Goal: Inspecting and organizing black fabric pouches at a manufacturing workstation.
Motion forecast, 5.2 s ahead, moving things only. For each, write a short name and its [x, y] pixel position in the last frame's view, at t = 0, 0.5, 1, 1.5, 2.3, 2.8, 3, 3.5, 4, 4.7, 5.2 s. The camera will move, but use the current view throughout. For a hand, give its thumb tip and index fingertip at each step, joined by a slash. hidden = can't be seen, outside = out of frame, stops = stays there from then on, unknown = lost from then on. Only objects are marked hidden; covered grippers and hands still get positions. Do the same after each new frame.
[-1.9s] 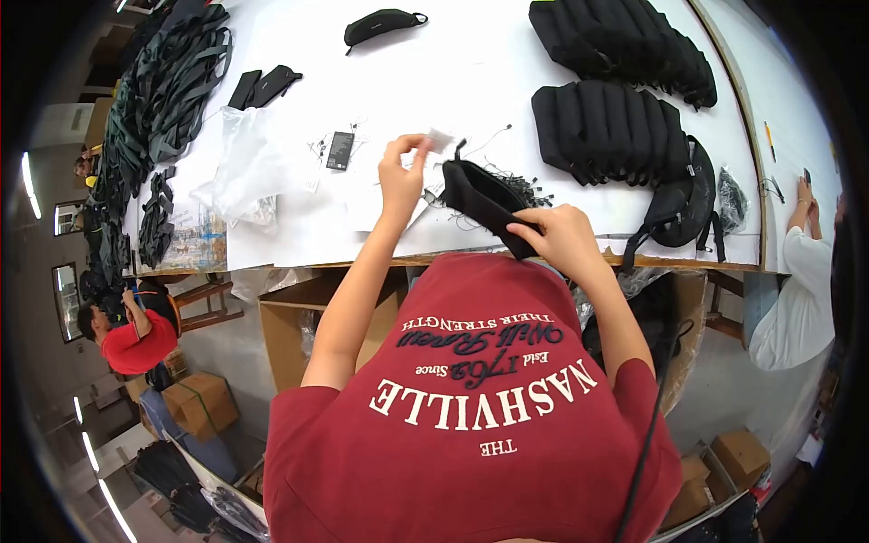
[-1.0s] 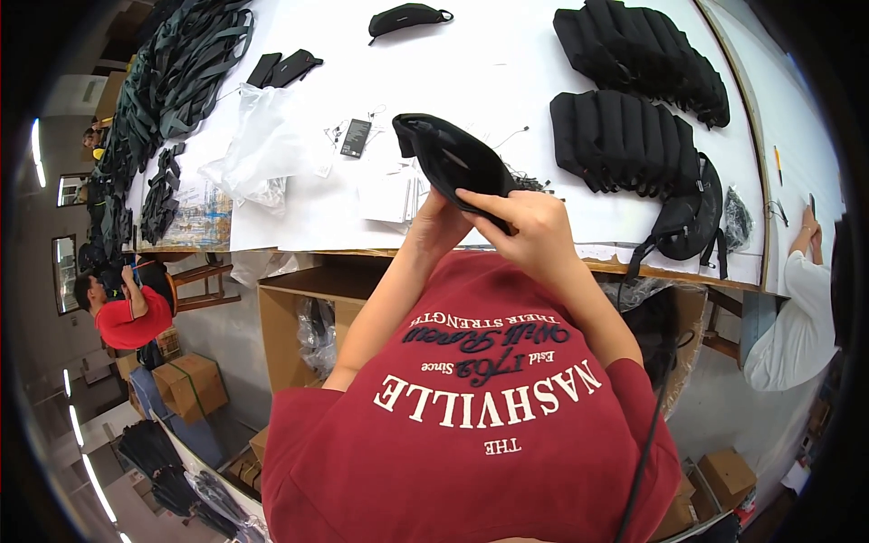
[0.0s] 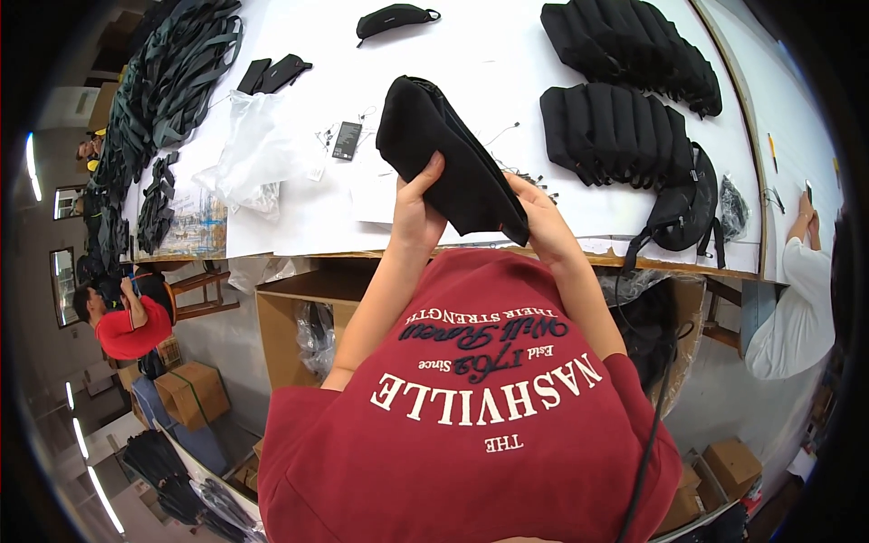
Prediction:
black zippered pouch: [448, 160] [457, 168] [457, 175] [450, 194] [442, 194] [390, 162] [390, 166] [399, 168] [460, 164] [462, 170] [485, 182]
left hand: [434, 154]/[435, 137] [452, 168]/[451, 144] [460, 179]/[455, 157] [440, 175]/[454, 161] [436, 95]/[452, 100] [358, 56]/[379, 75] [361, 57]/[384, 70] [394, 60]/[410, 65] [419, 65]/[437, 69] [439, 191]/[470, 189] [463, 207]/[473, 193]
right hand: [501, 187]/[486, 179] [502, 150]/[498, 127] [488, 146]/[485, 137] [488, 125]/[493, 124] [476, 123]/[485, 120] [427, 233]/[430, 226] [431, 241]/[431, 233] [435, 242]/[432, 234] [454, 104]/[466, 96] [481, 181]/[494, 180] [543, 119]/[552, 120]

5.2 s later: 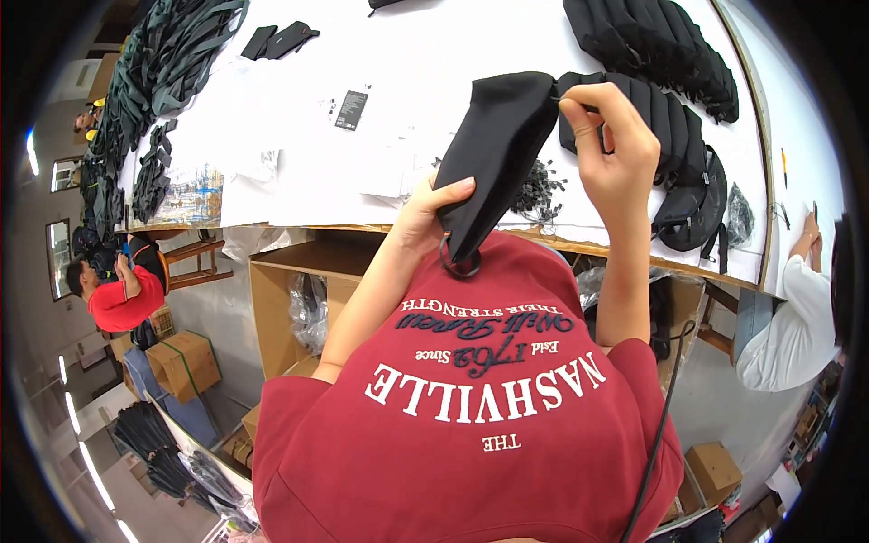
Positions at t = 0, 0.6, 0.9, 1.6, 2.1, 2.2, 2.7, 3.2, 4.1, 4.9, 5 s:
black zippered pouch: [497, 160] [479, 162] [433, 141] [407, 147] [406, 140] [409, 138] [431, 110] [481, 153] [493, 249] [492, 309] [491, 311]
left hand: [471, 185]/[481, 171] [462, 64]/[497, 37] [453, 10]/[479, 49] [397, 3]/[431, 41] [393, 3]/[419, 28] [414, 5]/[433, 31] [362, 34]/[389, 43] [409, 115]/[434, 115] [427, 237]/[436, 213] [414, 370]/[426, 333] [410, 374]/[424, 337]
right hand: [565, 102]/[574, 103] [523, 85]/[522, 89] [476, 105]/[485, 97] [439, 214]/[440, 206] [434, 224]/[442, 215] [430, 216]/[440, 207] [492, 178]/[492, 110] [534, 165]/[533, 138] [568, 241]/[579, 223] [570, 322]/[566, 288] [565, 310]/[561, 277]

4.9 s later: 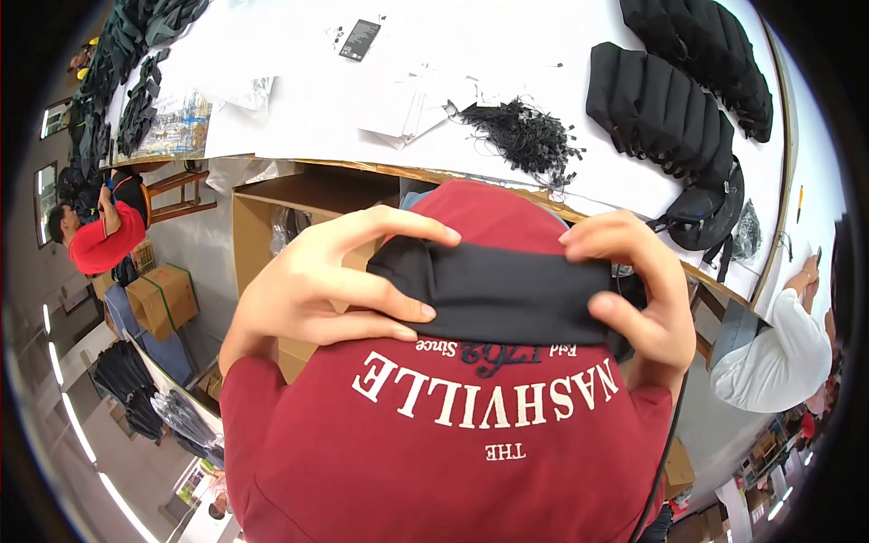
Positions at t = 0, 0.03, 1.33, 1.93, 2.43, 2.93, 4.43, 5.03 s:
black zippered pouch: [502, 292] [501, 294] [747, 153] [747, 142] [752, 153] [725, 137] [703, 120] [722, 138]
row of black pouches: [659, 111] [659, 111] [659, 111] [659, 111] [662, 114] [627, 94] [612, 97] [633, 110]
left hand: [405, 348]/[425, 310] [401, 353]/[422, 313] [445, 213]/[454, 174] [567, 113]/[553, 95] [583, 101]/[563, 94] [565, 88]/[545, 80] [547, 65]/[520, 68] [600, 94]/[579, 78]
right hand: [584, 321]/[586, 282] [581, 306]/[581, 268] [718, 182]/[714, 182] [737, 159]/[726, 156] [738, 182]/[722, 160] [716, 168]/[698, 148] [674, 132]/[672, 128] [678, 156]/[673, 150]

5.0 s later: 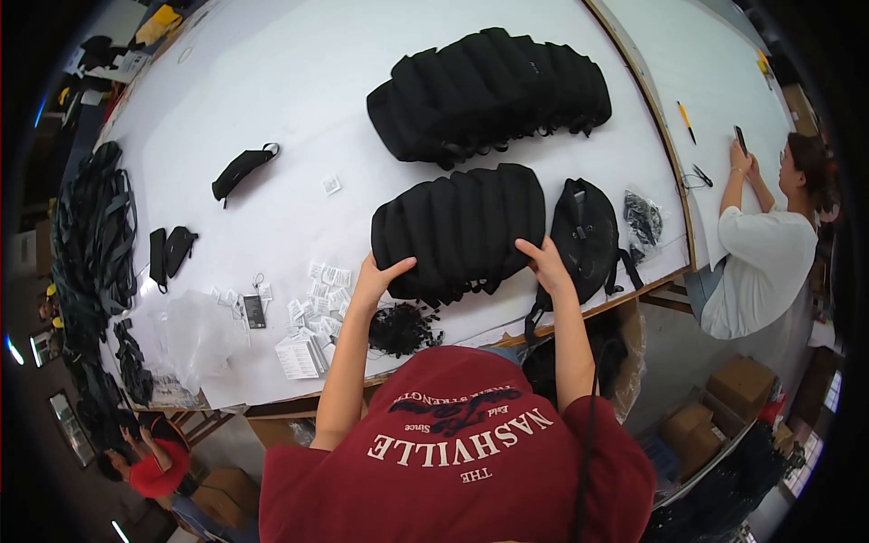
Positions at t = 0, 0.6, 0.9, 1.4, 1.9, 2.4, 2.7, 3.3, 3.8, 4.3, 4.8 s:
black zippered pouch: [530, 214] [704, 132] [678, 94] [641, 59] [609, 63] [603, 62] [603, 62] hidden hidden hidden hidden
row of black pouches: [456, 231] [626, 115] [616, 84] [571, 67] [547, 72] stops
left hand: [414, 259]/[400, 241] [609, 103]/[595, 99] [596, 66]/[565, 68] [556, 45]/[504, 54] [533, 48]/[505, 14] [572, 60]/[569, 32] [583, 77]/[579, 49] [387, 302]/[379, 291] [389, 314]/[396, 314] [527, 368]/[525, 370] [581, 336]/[583, 304]
right hand: [516, 239]/[517, 225] [681, 160]/[670, 152] [666, 117]/[651, 113] [623, 79]/[608, 80] [607, 74]/[608, 76] [602, 74]/[604, 74] [613, 78]/[612, 80] [534, 241]/[541, 223] [455, 376]/[452, 380] [497, 419]/[492, 412] [539, 421]/[523, 419]

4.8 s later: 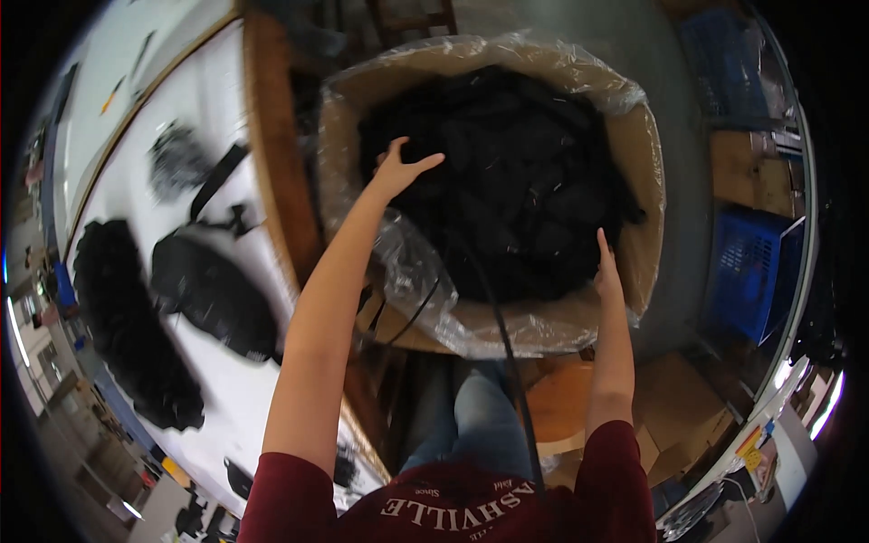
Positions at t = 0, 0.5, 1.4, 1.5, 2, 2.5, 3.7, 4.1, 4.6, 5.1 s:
bunch of black pouches: [502, 190] [500, 192] [566, 186] [572, 188] [186, 464] [250, 494] [298, 505] stops
bunch of black pouches: hidden hidden hidden hidden hidden hidden hidden [461, 270] [452, 264] [480, 240]
left hand: [448, 161]/[410, 143] [464, 156]/[440, 153] [573, 187]/[547, 149] [586, 190]/[557, 140] outside/[124, 495] [251, 506]/[250, 499] [396, 238]/[399, 223] [445, 243]/[403, 221] [469, 263]/[437, 245] [513, 266]/[481, 219]
right hand: [606, 236]/[603, 245] [564, 210]/[560, 210] [567, 193]/[567, 163] [570, 202]/[568, 167] [326, 346]/[288, 300] [233, 480]/[235, 467] [571, 236]/[563, 231] [512, 261]/[531, 275] [469, 261]/[467, 263] [511, 253]/[512, 237]

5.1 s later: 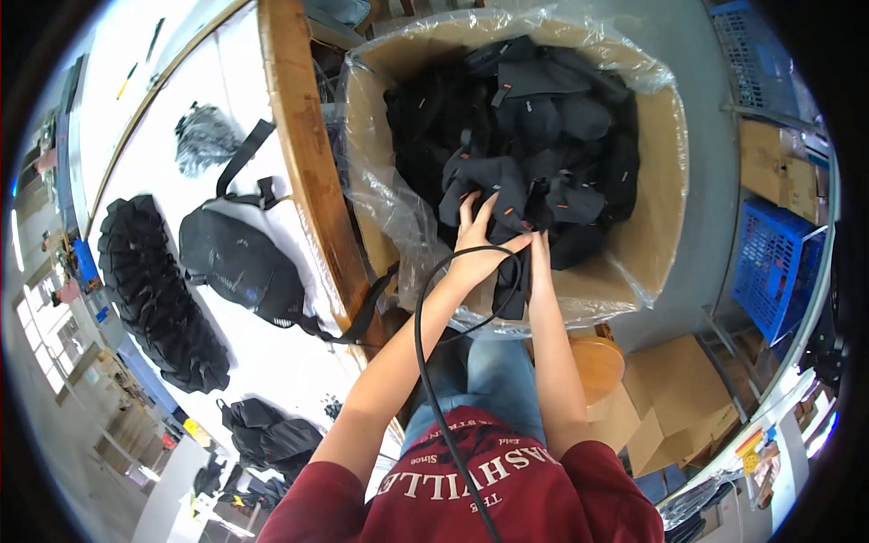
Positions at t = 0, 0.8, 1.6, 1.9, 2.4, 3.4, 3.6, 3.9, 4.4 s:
bunch of black pouches: [500, 210] [127, 419] [269, 430] [277, 421] stops
black tag string: hidden hidden hidden hidden hidden [341, 469] [331, 480] [313, 494] [330, 504]
black hang tag: hidden hidden hidden hidden hidden hidden hidden [395, 444] [349, 498]
left hand: [531, 240]/[500, 191] [212, 514]/[162, 492] [303, 458]/[289, 469] [332, 472]/[323, 481] [390, 426]/[385, 427] [343, 471]/[342, 470] [360, 453]/[352, 464] [390, 439]/[379, 461] [351, 499]/[344, 498]
right hand: [530, 225]/[532, 208] [172, 424]/[151, 391] [277, 437]/[256, 418] [274, 422]/[263, 402] [333, 422]/[344, 411] [340, 473]/[340, 464] [334, 482]/[332, 474] [310, 492]/[310, 487] [329, 503]/[327, 500]

